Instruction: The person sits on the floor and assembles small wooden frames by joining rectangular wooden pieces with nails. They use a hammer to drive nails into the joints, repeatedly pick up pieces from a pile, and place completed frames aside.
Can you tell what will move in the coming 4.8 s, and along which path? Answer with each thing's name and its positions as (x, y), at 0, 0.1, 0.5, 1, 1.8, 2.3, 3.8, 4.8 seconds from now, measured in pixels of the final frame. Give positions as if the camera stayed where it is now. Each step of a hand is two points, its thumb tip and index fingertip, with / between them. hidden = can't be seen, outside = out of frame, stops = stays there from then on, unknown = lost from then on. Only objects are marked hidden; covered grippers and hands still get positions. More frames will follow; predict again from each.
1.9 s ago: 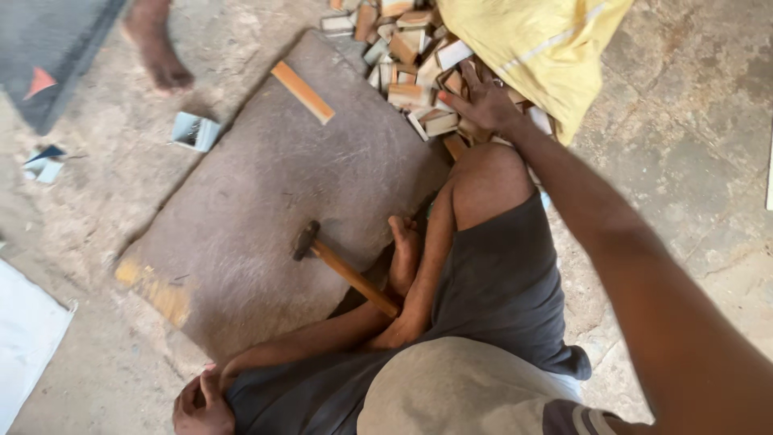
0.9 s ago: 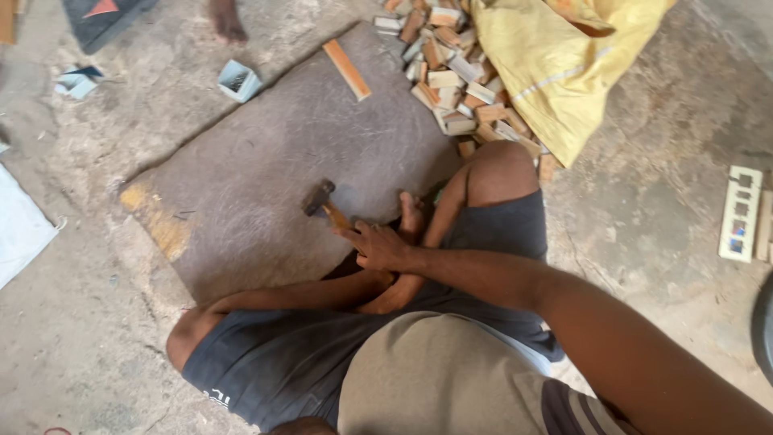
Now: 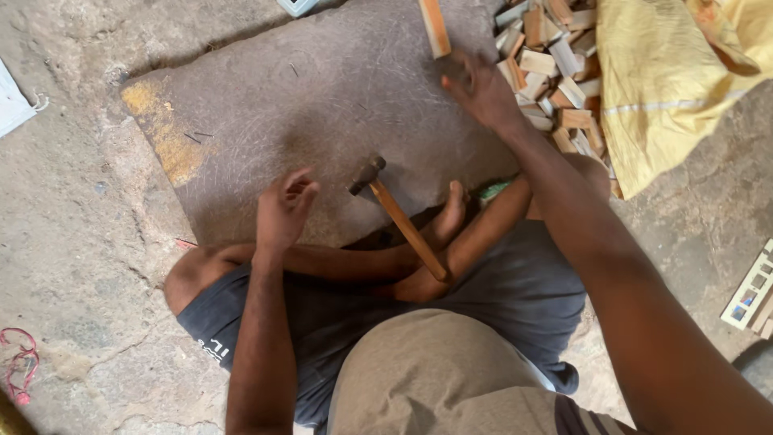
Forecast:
hammer with wooden handle: (399, 217) (399, 217) (399, 217) (399, 217) (399, 217) (399, 217) (391, 209) (419, 241)
long wooden slat: (434, 24) (429, 23) (437, 43) (258, 153) (282, 172) (255, 195) (288, 187) (320, 169)
short wooden block: hidden hidden hidden hidden (563, 40) (344, 181) hidden (271, 154)
left hand: (313, 189)/(304, 172) (317, 184)/(310, 169) (327, 178)/(307, 153) (267, 172)/(292, 167) (266, 161)/(275, 148) (226, 164)/(226, 141) (329, 180)/(314, 161) (286, 160)/(278, 177)
right hand: (441, 79)/(454, 51) (432, 63)/(450, 30) (448, 63)/(448, 41) (551, 37)/(571, 4) (588, 29)/(566, 21) (342, 193)/(337, 170) (393, 241)/(398, 241) (491, 171)/(496, 150)

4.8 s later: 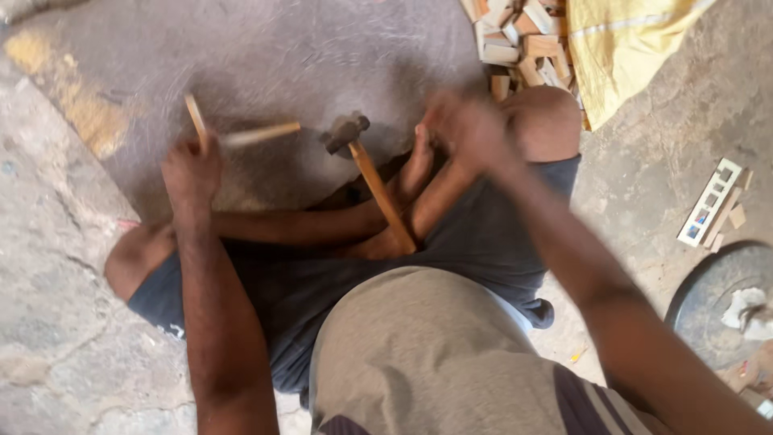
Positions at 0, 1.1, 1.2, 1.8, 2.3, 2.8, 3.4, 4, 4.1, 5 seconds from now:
hammer with wooden handle: (374, 184) (374, 184) (374, 184) (374, 184) (374, 184) (403, 144) (350, 168) (371, 191) (363, 203) (363, 203)
long wooden slat: (256, 134) (160, 161) (169, 169) (233, 160) (238, 160) (234, 154) (232, 162) (260, 148) (266, 139) (271, 160)
short wooden block: (197, 121) (227, 176) (224, 185) hidden hidden hidden hidden hidden (311, 117) (309, 146)
short wooden block: hidden (284, 162) (268, 155) (278, 142) hidden hidden hidden hidden (222, 163) (230, 169)
long wooden slat: (340, 9) (340, 9) (340, 9) (340, 9) (340, 9) (340, 9) (340, 9) (340, 9) (340, 9) (407, 90)
left hand: (216, 127)/(210, 147) (101, 141)/(94, 109) (128, 128)/(108, 102) (281, 155)/(262, 123) (278, 151)/(262, 124) (277, 151)/(260, 122) (278, 150)/(256, 113) (265, 166)/(238, 140) (229, 178)/(209, 153) (201, 159)/(191, 145)
right hand: (440, 125)/(444, 102) (289, 179)/(276, 140) (274, 171)/(261, 132) (278, 150)/(267, 126) (292, 154)/(292, 110) (388, 180)/(390, 160) (374, 194)/(376, 179) (380, 203)/(388, 190) (379, 179)/(388, 152) (438, 116)/(416, 131)

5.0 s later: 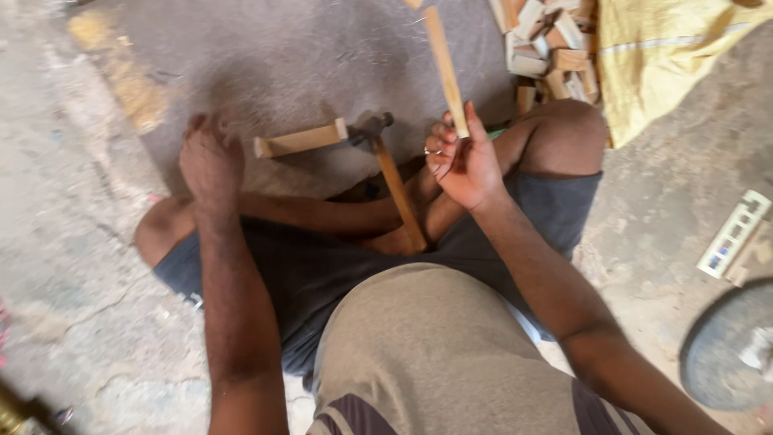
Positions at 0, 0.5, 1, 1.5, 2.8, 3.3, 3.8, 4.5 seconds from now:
hammer with wooden handle: (393, 181) (393, 181) (393, 181) (396, 167) (400, 114) (407, 164) (406, 165) (392, 120)
long wooden slat: (447, 73) (343, 157) (289, 141) (284, 138) (257, 114) (276, 124) (269, 131) (276, 109)
left hand: (234, 136)/(226, 122) (300, 157)/(274, 119) (327, 137)/(317, 105) (326, 138)/(315, 108) (307, 128)/(286, 114) (212, 120)/(212, 96) (322, 130)/(295, 123) (327, 103)/(315, 78)
right hand: (470, 104)/(447, 118) (371, 165)/(365, 144) (399, 153)/(397, 132) (371, 164)/(377, 165) (412, 151)/(422, 123) (395, 161)/(403, 158) (397, 162)/(400, 160) (385, 146)/(390, 151)

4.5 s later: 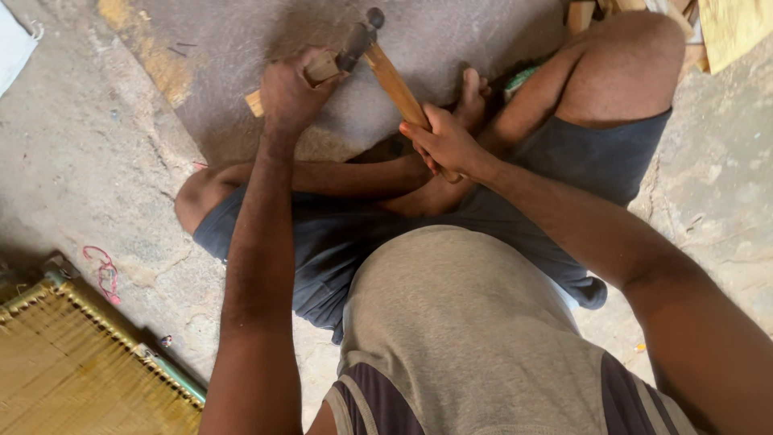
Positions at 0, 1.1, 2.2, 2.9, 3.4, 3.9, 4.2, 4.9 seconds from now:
hammer with wooden handle: (401, 97) (490, 141) (399, 113) (413, 119) (469, 130) stops
long wooden slat: hidden hidden (171, 271) (228, 307) stops
short wooden block: hidden hidden (213, 273) (259, 311) stops
short wooden block: hidden hidden (145, 295) (211, 326) stops
long wooden slat: (294, 85) (306, 78) (190, 298) (240, 330) stops
long wooden slat: outside outside outside outside outside outside (392, 82) (308, 57)
left hand: (342, 76)/(328, 50) (345, 73)/(334, 46) (151, 314)/(134, 321) (233, 154)/(189, 135) (351, 127)/(348, 110) (330, 118)/(289, 71) (387, 113)/(374, 99) (318, 77)/(301, 83)
right hand: (401, 123)/(410, 128) (427, 128)/(432, 105) (413, 124)/(421, 126) (417, 136)/(435, 124) (475, 21)/outside (424, 42)/(425, 2) (437, 121)/(428, 68) outside

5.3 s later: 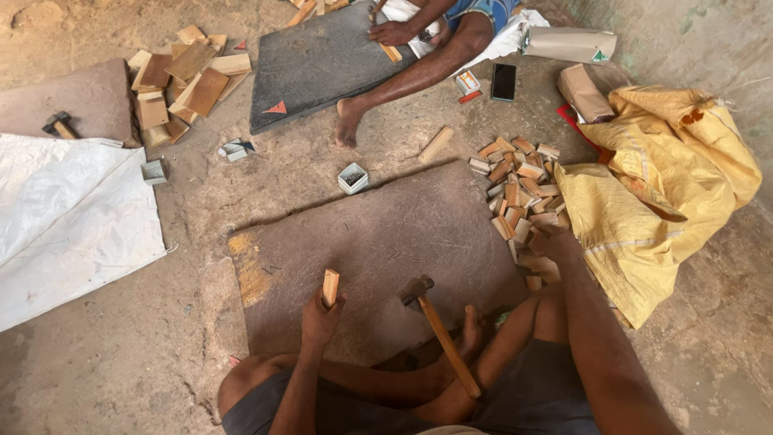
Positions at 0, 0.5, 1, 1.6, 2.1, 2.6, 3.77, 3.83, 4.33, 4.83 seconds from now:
hammer with wooden handle: (442, 335) (442, 335) (442, 335) (442, 335) (442, 335) (442, 335) (442, 315) (459, 307) (433, 324) (448, 362)
long wooden slat: (330, 288) (331, 282) (324, 281) (326, 307) (324, 301) (337, 311) (345, 319) (346, 314) (338, 310) (371, 313)
short wooden block: hidden (521, 223) (468, 248) (451, 261) (423, 284) (375, 299) hidden hidden (337, 273) (343, 297)
left hand: (344, 293)/(332, 299) (347, 291)/(335, 295) (340, 280)/(335, 291) (319, 281)/(333, 277) (307, 282)/(322, 267) (371, 308)/(358, 286) (376, 312)/(367, 293) (376, 312)/(366, 293) (329, 292)/(329, 299) (350, 295)/(337, 284)
right hand: (529, 231)/(533, 222) (525, 234)/(522, 225) (476, 247)/(464, 246) (454, 270)/(456, 254) (427, 293)/(421, 281) (375, 309)/(370, 289) (448, 347)/(456, 334) (451, 346)/(457, 329) (451, 348)/(456, 342) unknown

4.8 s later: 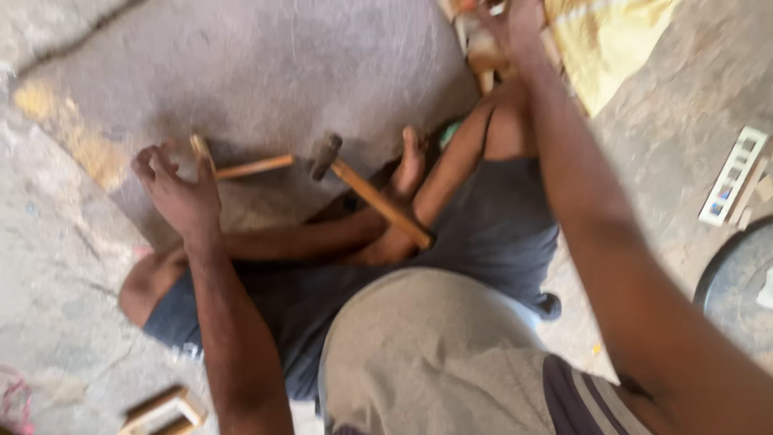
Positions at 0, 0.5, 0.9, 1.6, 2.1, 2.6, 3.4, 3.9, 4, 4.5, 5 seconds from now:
hammer with wooden handle: (370, 193) (370, 193) (370, 193) (370, 193) (332, 177) (339, 155) (330, 203) stops
long wooden slat: (254, 167) (164, 168) (179, 170) (221, 176) (220, 181) (211, 170) (237, 166) (226, 175) (226, 175) (226, 175) hidden
short wooden block: (202, 155) (190, 195) (208, 200) hidden hidden hidden (184, 190) (160, 226) (160, 226) (160, 226) hidden
short wooden block: hidden (326, 133) (254, 158) (262, 154) hidden hidden (257, 140) (238, 164) (238, 164) (238, 164) hidden
long wooden slat: hidden hidden hidden hidden hidden hidden outside (226, 150) (210, 181) (157, 196) (213, 185)
left hand: (212, 149)/(182, 138) (141, 159)/(128, 130) (157, 137)/(159, 122) (265, 165)/(245, 141) (262, 167)/(240, 148) (261, 168)/(234, 143) (190, 197)/(188, 172) (162, 172)/(152, 156) (169, 178)/(160, 163) (209, 149)/(197, 117) (262, 155)/(237, 130)

